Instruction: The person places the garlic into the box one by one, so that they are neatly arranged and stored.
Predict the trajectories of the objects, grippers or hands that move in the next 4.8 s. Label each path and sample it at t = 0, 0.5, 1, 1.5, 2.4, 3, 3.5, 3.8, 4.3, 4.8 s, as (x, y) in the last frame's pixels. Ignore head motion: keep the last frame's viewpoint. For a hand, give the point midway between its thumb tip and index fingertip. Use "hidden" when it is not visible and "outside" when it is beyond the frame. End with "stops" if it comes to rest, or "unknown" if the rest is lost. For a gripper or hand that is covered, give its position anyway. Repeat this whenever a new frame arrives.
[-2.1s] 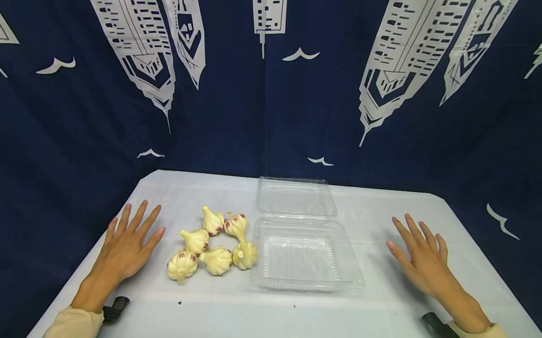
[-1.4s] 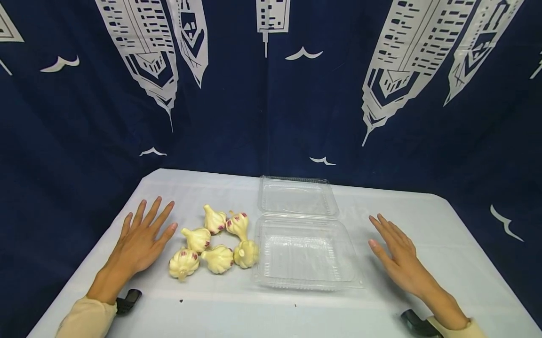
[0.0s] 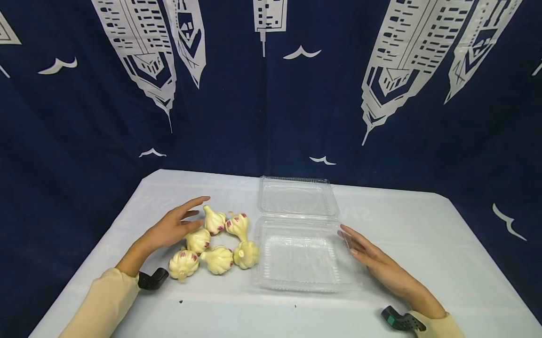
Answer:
garlic bulb with purple marks: (215, 222) (215, 222) (215, 222) (215, 222) (217, 221) (221, 214) (239, 216) (250, 222) (275, 227) (301, 236)
left hand: (212, 209) (214, 208) (218, 211) (217, 213) (216, 214) (221, 207) (238, 209) (252, 213) (280, 217) (308, 224)

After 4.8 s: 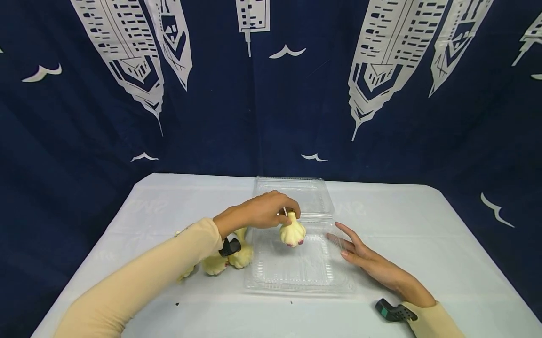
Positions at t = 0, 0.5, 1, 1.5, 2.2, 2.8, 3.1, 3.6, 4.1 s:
garlic bulb with purple marks: (293, 233) (312, 235) (318, 236) stops
left hand: (299, 221) (319, 225) (327, 223) (327, 222) (324, 220) (313, 216) (299, 212) (270, 207) (249, 212)

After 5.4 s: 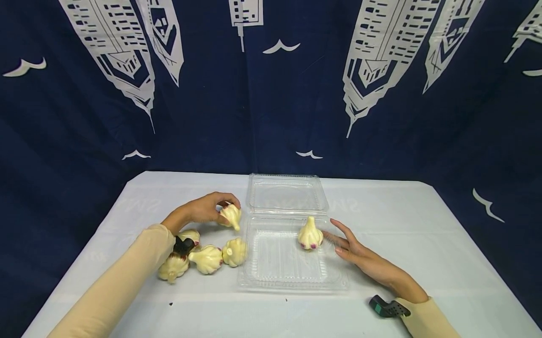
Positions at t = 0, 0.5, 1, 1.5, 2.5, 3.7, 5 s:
garlic bulb with purple marks: (230, 216) (227, 215) (224, 210) (225, 204) (251, 216) (271, 229) (307, 252)
left hand: (240, 217) (239, 217) (235, 211) (238, 207) (264, 218) (289, 232) (324, 251)

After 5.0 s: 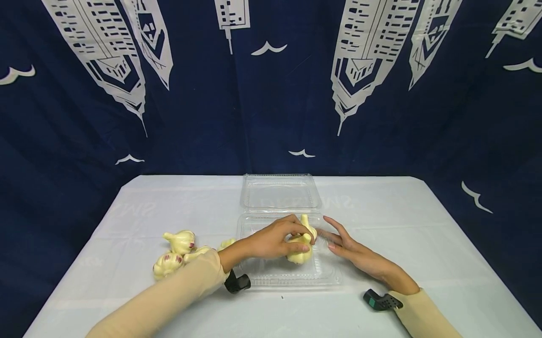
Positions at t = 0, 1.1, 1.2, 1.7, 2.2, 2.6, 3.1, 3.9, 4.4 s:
garlic bulb with purple marks: (299, 249) (311, 265) stops
left hand: (316, 247) (325, 254) (324, 254) (319, 244) (293, 228) (266, 222) (231, 220) (186, 226) (186, 234)

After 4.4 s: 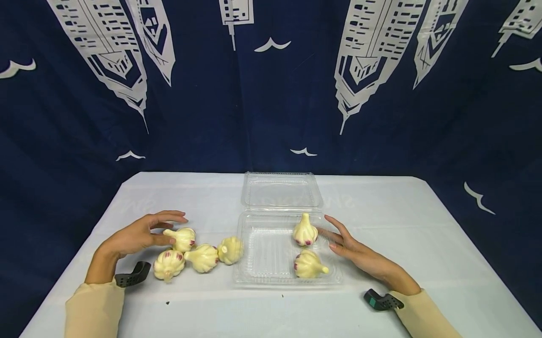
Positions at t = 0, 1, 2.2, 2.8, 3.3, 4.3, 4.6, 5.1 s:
garlic bulb with purple marks: (183, 239) (183, 238) (199, 225) (223, 218) (247, 220) (273, 222) (276, 225) (281, 228)
left hand: (187, 232) (193, 234) (209, 218) (233, 213) (259, 215) (287, 216) (288, 218) (291, 219)

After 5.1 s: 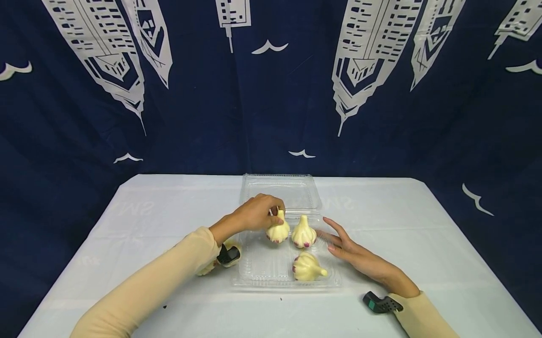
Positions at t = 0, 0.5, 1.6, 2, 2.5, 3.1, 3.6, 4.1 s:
left hand: (289, 221) (291, 222) (290, 219) (285, 220) (291, 216) (280, 214) (253, 224) (233, 244)

